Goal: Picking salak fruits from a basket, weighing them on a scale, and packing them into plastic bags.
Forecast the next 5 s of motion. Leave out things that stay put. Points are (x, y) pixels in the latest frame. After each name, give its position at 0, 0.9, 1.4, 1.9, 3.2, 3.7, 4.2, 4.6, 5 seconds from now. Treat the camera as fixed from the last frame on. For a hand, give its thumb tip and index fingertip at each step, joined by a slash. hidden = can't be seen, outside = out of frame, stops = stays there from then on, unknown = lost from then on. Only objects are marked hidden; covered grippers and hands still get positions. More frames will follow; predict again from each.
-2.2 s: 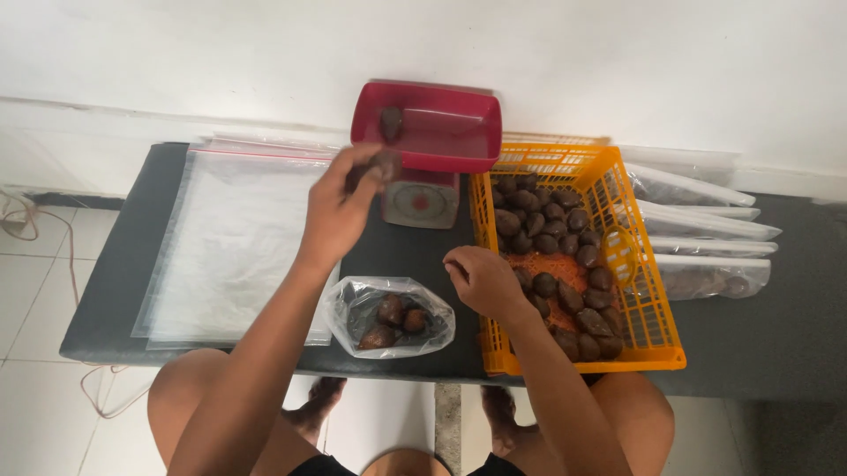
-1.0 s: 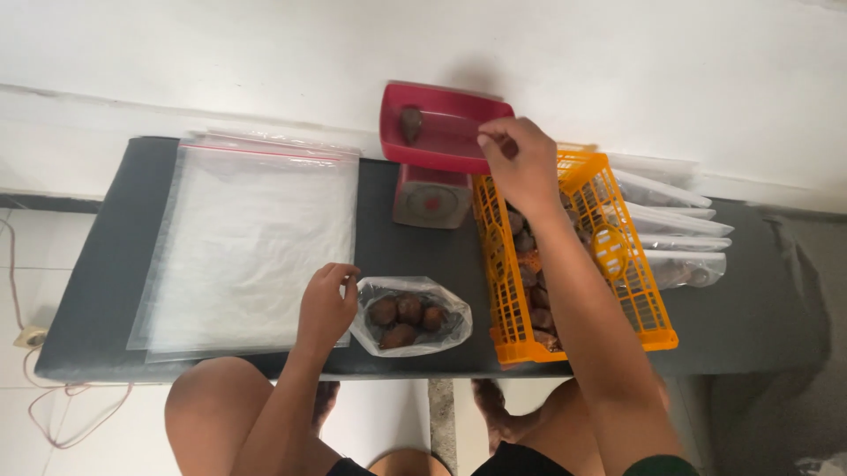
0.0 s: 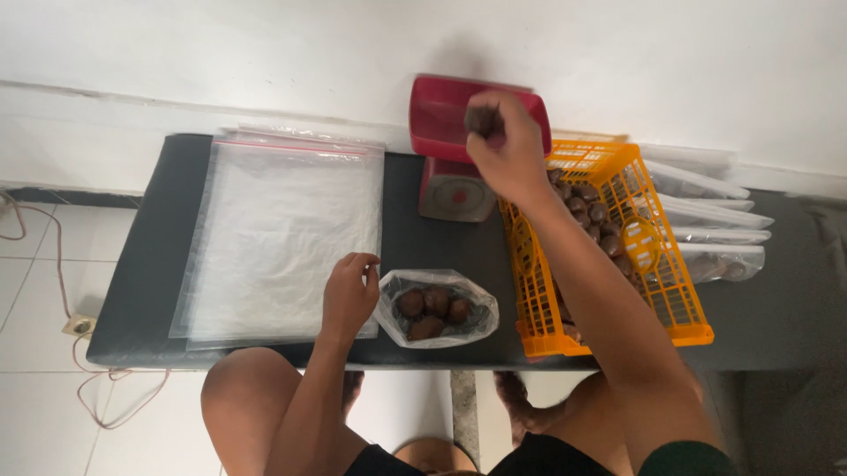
brown salak fruit: (479, 120) (458, 326) (459, 326) (454, 328) hidden hidden hidden hidden hidden
left hand: (372, 267)/(379, 262) (395, 313)/(376, 312) (394, 310)/(382, 325) (394, 328)/(379, 311) (341, 309)/(341, 304) (337, 296)/(346, 295) (354, 309)/(347, 300) (328, 307)/(331, 295) (333, 300)/(335, 292)
right hand: (476, 135)/(473, 106) (483, 308)/(487, 286) (478, 304)/(479, 296) (471, 309)/(475, 296) (504, 293)/(506, 289) (493, 283)/(493, 280) (480, 299)/(491, 290) (516, 292)/(511, 276) (498, 298)/(494, 292)

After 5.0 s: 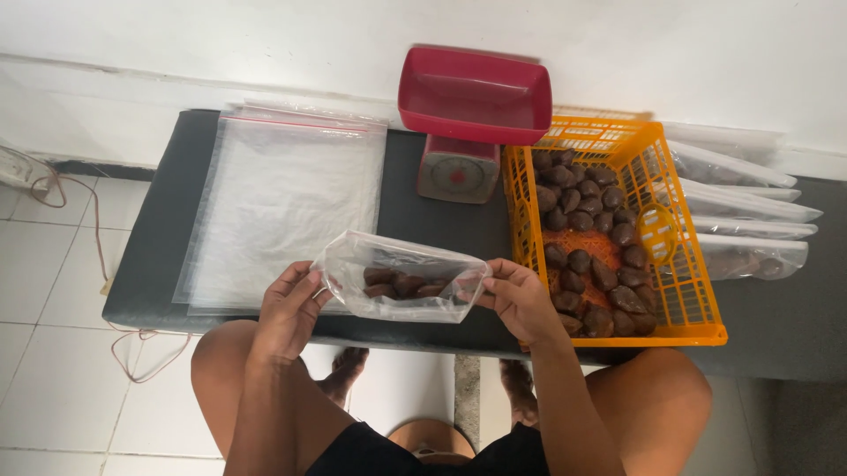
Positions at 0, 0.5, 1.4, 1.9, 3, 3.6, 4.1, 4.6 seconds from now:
clear zip bag of salak fruits: (402, 280) (411, 280) (425, 285) (410, 277) (420, 260) (426, 271) (422, 267) (414, 274)
left hand: (316, 275)/(319, 267) (310, 280)/(309, 269) (357, 296)/(351, 294) (319, 280)/(319, 267) (309, 251)/(313, 238) (298, 249)/(303, 241) (306, 259)/(314, 250) (274, 251)/(273, 237)
right hand: (481, 281)/(478, 275) (517, 273)/(511, 268) (495, 279)/(500, 276) (516, 267)/(509, 255) (543, 247)/(534, 234) (552, 260)/(552, 251) (546, 259)/(529, 252) (575, 235)/(575, 232)

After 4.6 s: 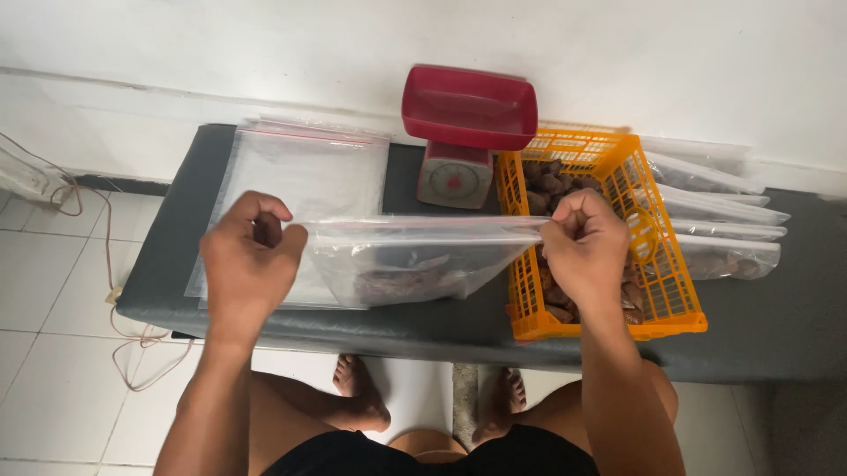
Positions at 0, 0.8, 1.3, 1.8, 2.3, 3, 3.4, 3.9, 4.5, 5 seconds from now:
clear zip bag of salak fruits: (414, 259) (419, 247) (390, 219) (271, 104) (330, 228) (337, 237) (337, 244) (339, 246) (343, 241) (334, 245)
left hand: (288, 237)/(288, 224) (315, 217)/(326, 205) (222, 155)/(249, 182) (58, 52)/(94, 73) (280, 322)/(288, 321) (360, 310)/(356, 296) (410, 288)/(409, 284) (428, 281)/(427, 280) (342, 309)/(345, 300) (316, 289)/(298, 262)
right hand: (558, 227)/(557, 222) (541, 224)/(537, 216) (534, 149)/(534, 145) outside (427, 256)/(427, 254) (429, 282)/(432, 281) (427, 283)/(427, 279) (430, 283)/(436, 288) (445, 285)/(448, 292) (410, 257)/(418, 232)

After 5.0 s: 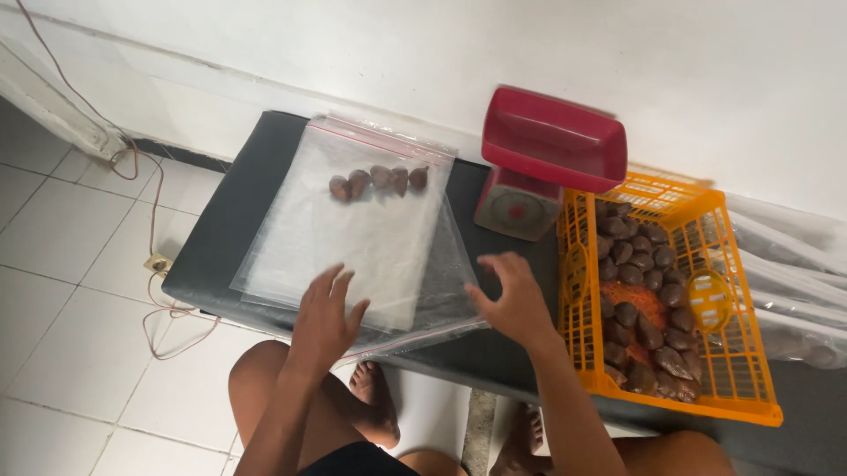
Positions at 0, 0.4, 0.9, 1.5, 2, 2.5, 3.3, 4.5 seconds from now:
left hand: (366, 303)/(351, 272) (395, 231)/(377, 206) (385, 248)/(368, 227) (395, 278)/(371, 250) (379, 272)/(360, 246) (397, 353)/(407, 336) (357, 345)/(359, 334) (359, 333)/(361, 325)
right hand: (468, 288)/(479, 262) (392, 228)/(397, 203) (394, 246)/(394, 217) (418, 283)/(427, 246) (441, 340)/(444, 331) (440, 349)/(443, 335) (453, 318)/(454, 318) (465, 297)/(457, 302)

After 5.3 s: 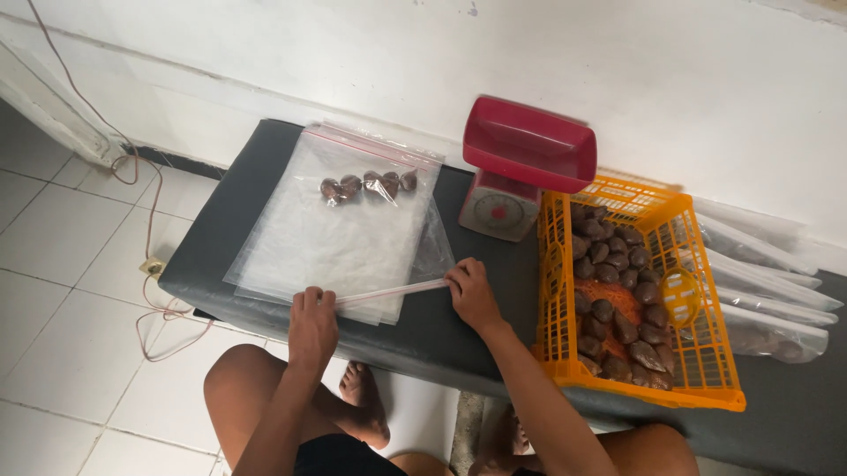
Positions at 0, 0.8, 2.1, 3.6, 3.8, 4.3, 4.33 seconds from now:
left hand: (328, 310)/(329, 305) (331, 308)/(342, 295) (344, 284)/(341, 287) (344, 286)/(345, 277) stops
right hand: (451, 277)/(447, 279) (436, 280)/(423, 277) (437, 264)/(429, 263) (439, 262)/(429, 262) (436, 265)/(427, 264) (434, 256)/(426, 258) (435, 258)/(426, 258)

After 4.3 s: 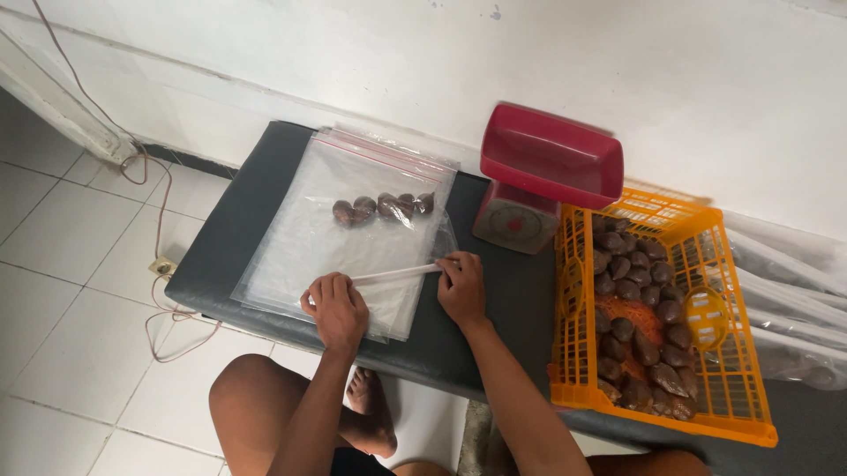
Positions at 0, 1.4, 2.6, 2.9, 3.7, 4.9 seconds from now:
left hand: (349, 291)/(350, 286) (346, 286)/(345, 279) (347, 289)/(343, 276) (345, 284)/(343, 274) (347, 278)/(345, 277) (350, 240)/(357, 237)
right hand: (446, 266)/(437, 267) (447, 270)/(437, 266) (446, 266)/(436, 264) (448, 266)/(440, 264) (445, 270)/(439, 265) (400, 244)/(397, 237)

